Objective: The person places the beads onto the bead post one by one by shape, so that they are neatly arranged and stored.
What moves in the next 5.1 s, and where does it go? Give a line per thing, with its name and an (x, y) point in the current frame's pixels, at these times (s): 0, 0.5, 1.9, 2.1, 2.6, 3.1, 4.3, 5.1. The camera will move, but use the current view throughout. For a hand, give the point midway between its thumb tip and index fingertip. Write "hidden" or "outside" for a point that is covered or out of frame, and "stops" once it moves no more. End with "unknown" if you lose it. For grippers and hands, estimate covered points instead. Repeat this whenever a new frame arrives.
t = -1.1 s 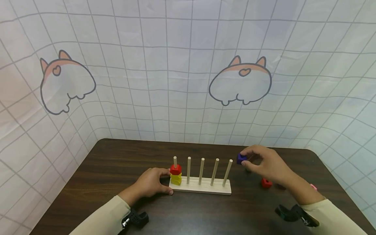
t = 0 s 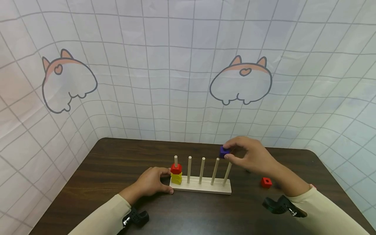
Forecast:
purple square bead: (224, 152) (214, 153) (192, 155) (190, 156) (190, 159) (189, 167) (189, 180) (188, 181)
right hand: (223, 153) (213, 153) (191, 154) (189, 155) (188, 157) (191, 158) (191, 170) (197, 175)

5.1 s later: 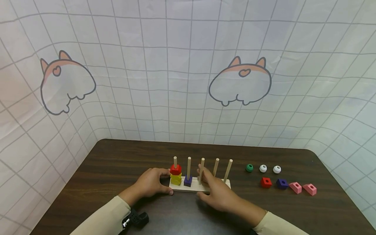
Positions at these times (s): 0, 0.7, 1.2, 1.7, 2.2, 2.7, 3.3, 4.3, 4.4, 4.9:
red square bead: (266, 183) (266, 183) (266, 183) (266, 182) (263, 183) (253, 176) (249, 165) (236, 154) (234, 154) (224, 155)
right hand: (197, 176) (224, 186) (251, 174) (259, 179) (257, 179) (248, 173) (243, 163) (231, 153) (229, 153) (219, 154)

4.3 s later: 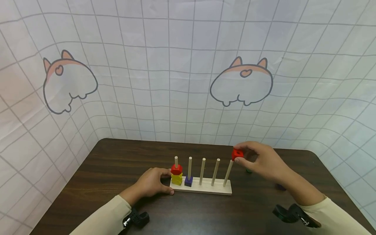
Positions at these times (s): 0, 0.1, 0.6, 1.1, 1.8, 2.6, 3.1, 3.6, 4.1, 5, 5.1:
red square bead: (237, 155) (236, 155) (225, 155) (216, 155) (204, 155) (192, 155) (191, 158) (190, 162) (190, 167) (190, 177) (190, 176)
right hand: (232, 154) (230, 154) (220, 154) (211, 154) (200, 154) (189, 154) (187, 158) (187, 159) (191, 161) (191, 173) (191, 173)

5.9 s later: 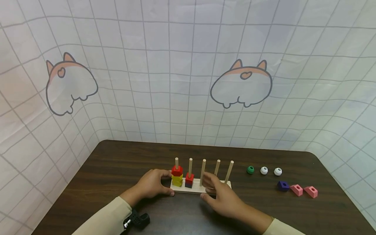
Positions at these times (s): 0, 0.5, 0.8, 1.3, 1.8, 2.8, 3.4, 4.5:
purple square bead: (283, 186) (283, 186) (283, 186) (283, 186) (282, 187) (275, 185) (257, 177) (240, 156)
right hand: (200, 181) (222, 188) (237, 185) (265, 180) (272, 181) (269, 182) (253, 174) (237, 155)

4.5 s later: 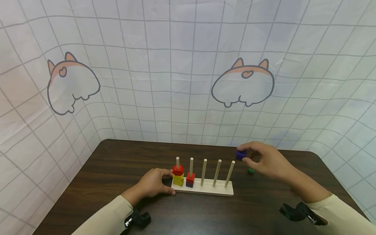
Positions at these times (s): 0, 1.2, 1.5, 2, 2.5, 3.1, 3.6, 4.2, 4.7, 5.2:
purple square bead: (241, 155) (215, 158) (209, 158) (202, 158) (195, 158) (193, 157) (191, 162) (191, 167) (191, 174) (191, 174)
right hand: (238, 154) (214, 156) (208, 156) (200, 156) (194, 156) (192, 156) (190, 160) (192, 159) (193, 164) (194, 166)

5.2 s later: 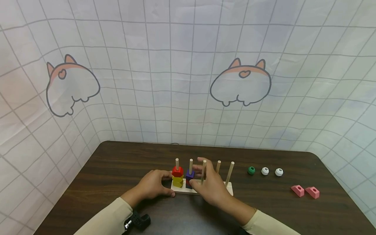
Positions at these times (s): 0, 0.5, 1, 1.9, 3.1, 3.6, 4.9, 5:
green round bead: (251, 170) (251, 170) (251, 170) (250, 167) (245, 162) (241, 154) (223, 151) (222, 151)
right hand: (193, 167) (201, 175) (217, 184) (246, 163) (241, 160) (237, 153) (221, 151) (219, 151)

